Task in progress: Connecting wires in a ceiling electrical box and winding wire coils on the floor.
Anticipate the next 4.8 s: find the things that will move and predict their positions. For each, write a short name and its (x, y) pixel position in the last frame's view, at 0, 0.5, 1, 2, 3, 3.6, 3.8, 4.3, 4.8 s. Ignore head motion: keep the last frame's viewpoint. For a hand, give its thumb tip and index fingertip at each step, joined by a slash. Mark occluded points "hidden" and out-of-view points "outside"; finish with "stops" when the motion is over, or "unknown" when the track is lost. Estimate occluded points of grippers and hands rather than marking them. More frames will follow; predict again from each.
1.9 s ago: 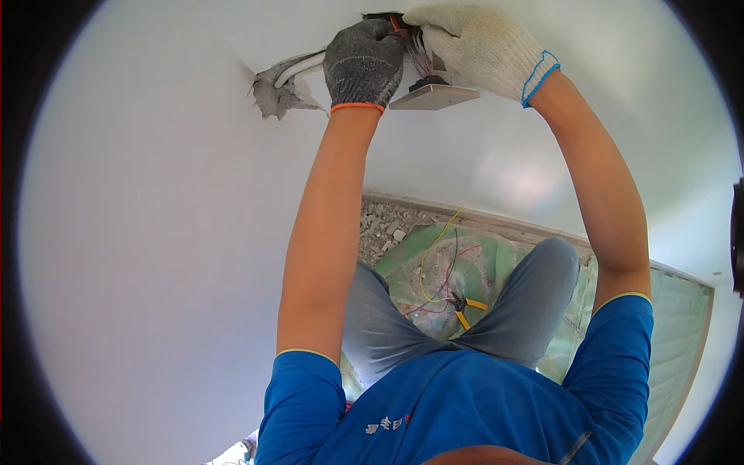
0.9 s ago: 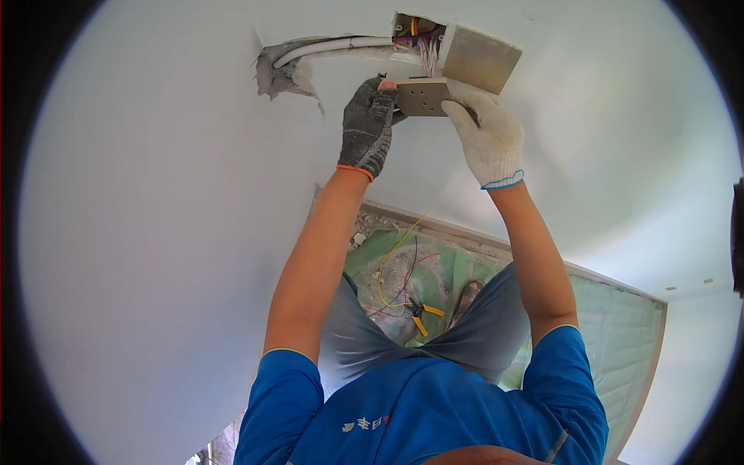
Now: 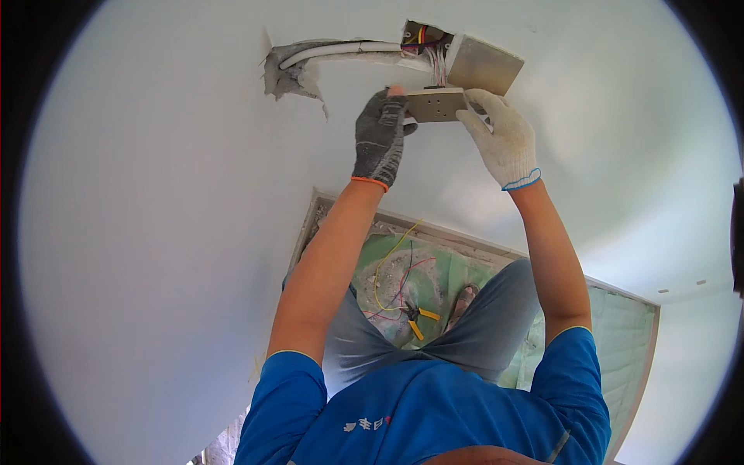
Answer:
left hand: (397, 88)/(401, 91) (397, 87)/(403, 93) (417, 57)/(421, 34) (397, 79)/(406, 37) (322, 213)/(326, 220) (320, 215)/(319, 211) (325, 216)/(324, 211) (302, 222)/(302, 217) (300, 232)/(302, 225)
right hand: (464, 111)/(469, 97) (469, 111)/(472, 101) (498, 144)/(501, 129) (491, 193)/(493, 182) (469, 241)/(472, 241) (487, 252)/(489, 251) (477, 250)/(483, 249) (406, 313)/(401, 308) (408, 286)/(411, 286)

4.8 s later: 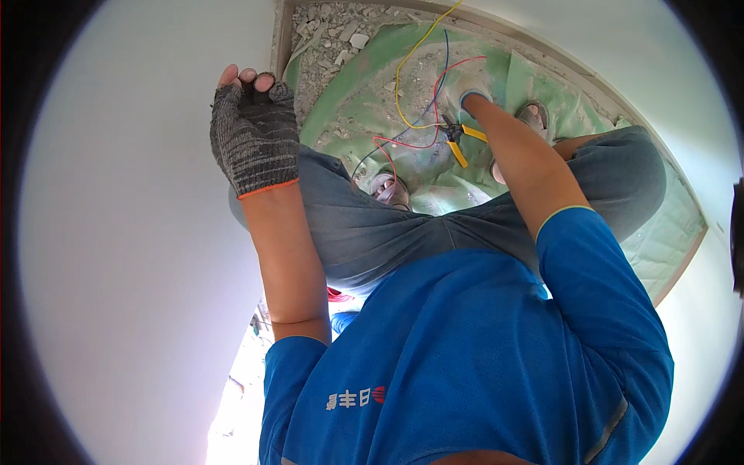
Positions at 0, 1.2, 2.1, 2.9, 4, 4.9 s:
red wire coil: (338, 295) (338, 295) (338, 295) (354, 279) (371, 386) outside
left hand: (225, 84)/(228, 70) (358, 392)/(361, 384) (395, 380)/(395, 375) (374, 282)/(372, 266) (385, 400)/(384, 386) (347, 372)/(371, 349)
right hand: (447, 88)/(453, 87) (647, 290)/(641, 275) (405, 324)/(400, 296) (358, 294)/(358, 276) (392, 403)/(391, 386) outside

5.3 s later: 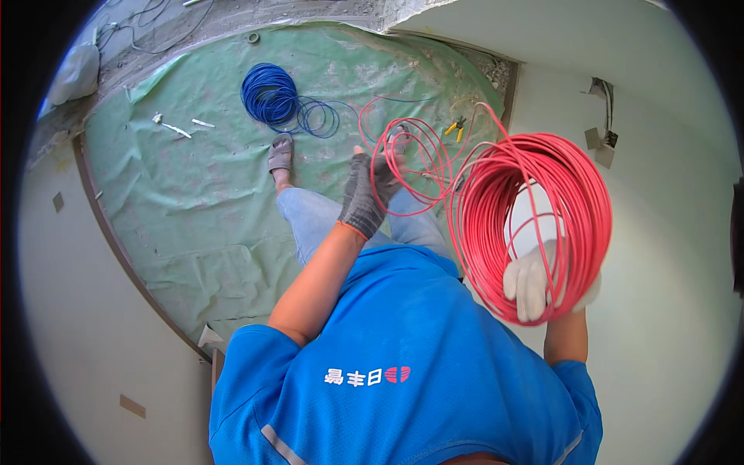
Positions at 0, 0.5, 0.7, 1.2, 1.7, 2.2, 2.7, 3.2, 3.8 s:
red wire coil: (532, 227) (491, 217) (450, 225) (471, 285) (531, 311) (537, 298) (510, 279) (576, 287) (594, 405)
left hand: (361, 143)/(396, 147) (410, 198)/(411, 181) (383, 191)/(388, 188) (284, 177)/(296, 165) (430, 193)/(443, 185) (483, 262)/(484, 247) (502, 242)/(499, 229) (543, 291)/(550, 254) (530, 421)/(591, 295)
right hand: (546, 248)/(517, 234) (535, 280)/(486, 253) (502, 285)/(450, 258) (523, 367)/(496, 337) (552, 387)/(532, 364) (554, 329)/(537, 311) (502, 288)/(499, 252) (565, 271)/(554, 230) (591, 383)/(620, 358)

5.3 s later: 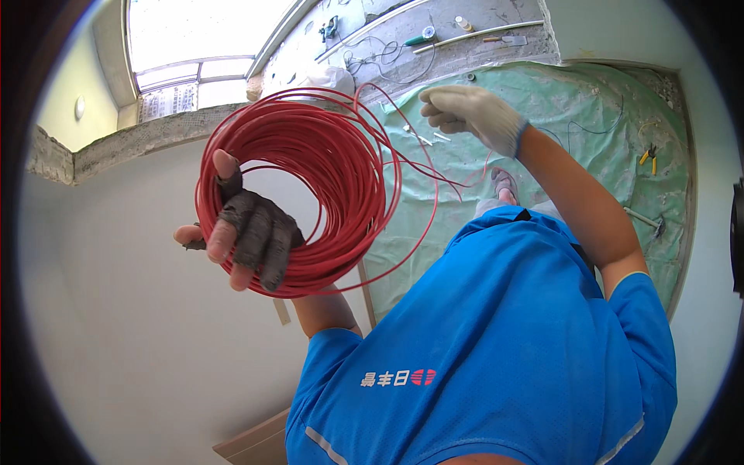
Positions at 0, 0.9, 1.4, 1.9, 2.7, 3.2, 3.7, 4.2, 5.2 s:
red wire coil: (295, 194) (404, 173) (419, 174) (427, 166) (326, 160) (352, 171) (427, 145) (391, 130) (453, 132)
left hand: (193, 235)/(228, 140) (319, 171)/(387, 133) (370, 174)/(412, 144) (365, 160)/(428, 128) (220, 206)/(244, 125) (250, 196)/(324, 145) (359, 132)/(412, 99) (300, 149)/(339, 104) (394, 107)/(446, 86)
right hand: (436, 110)/(420, 103) (415, 127)/(431, 131) (480, 186)/(436, 151) (459, 194)/(449, 163) (523, 177)/(518, 175) (549, 70)/(550, 68) (479, 118)/(457, 103) (576, 191)/(567, 182) (476, 83)/(466, 73)

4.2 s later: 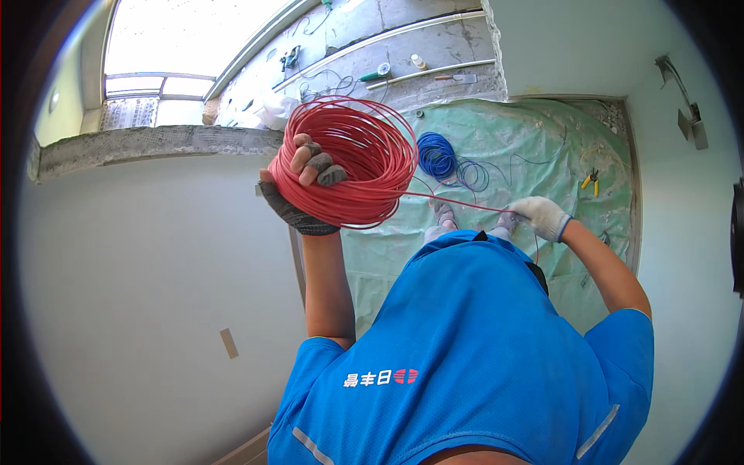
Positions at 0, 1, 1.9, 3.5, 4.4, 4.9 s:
red wire coil: (344, 163) (401, 166) (396, 151) (338, 182) (345, 196) (374, 203)
left hand: (261, 176)/(301, 135) (349, 141)/(398, 123) (323, 162)/(352, 138) (247, 174)/(325, 146) (272, 200)/(314, 174) (327, 183)/(370, 156)
right hand: (518, 217)/(509, 210) (426, 120)/(417, 111) (417, 172)/(415, 135) (536, 164)/(523, 162) (523, 192)/(521, 190) (387, 191)/(386, 186)

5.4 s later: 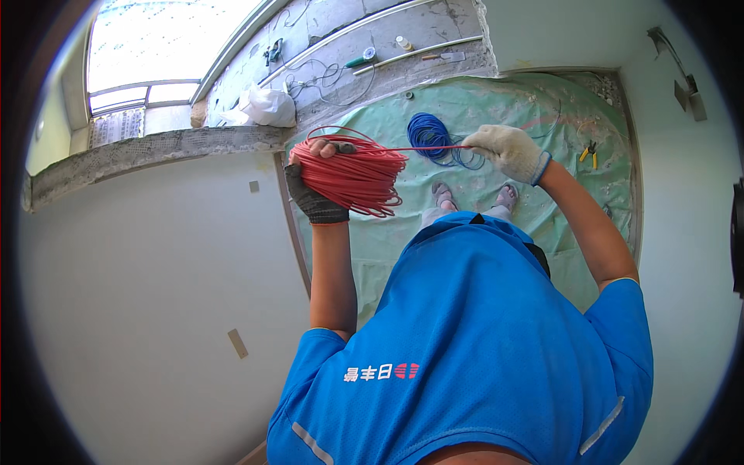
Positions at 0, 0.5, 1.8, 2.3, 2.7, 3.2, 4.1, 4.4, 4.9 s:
red wire coil: (349, 173) (348, 165) (378, 151) (376, 148) (379, 141) (398, 157) (375, 161) (374, 167) (379, 175)
left hand: (293, 159)/(312, 153) (298, 133)/(309, 129) (314, 132)/(333, 122) (316, 139)/(338, 125) (324, 146)/(350, 128) (343, 154)/(371, 139) (356, 147)/(378, 144) (368, 155)/(381, 152) (351, 159)/(365, 147)
right hand: (474, 152)/(465, 144) (444, 157)/(437, 162) (411, 217)/(397, 218) (405, 184)/(398, 177) (409, 180)/(397, 169) (424, 205)/(410, 201) (421, 160)/(415, 168) (422, 169)/(423, 162) (428, 176)/(422, 160)

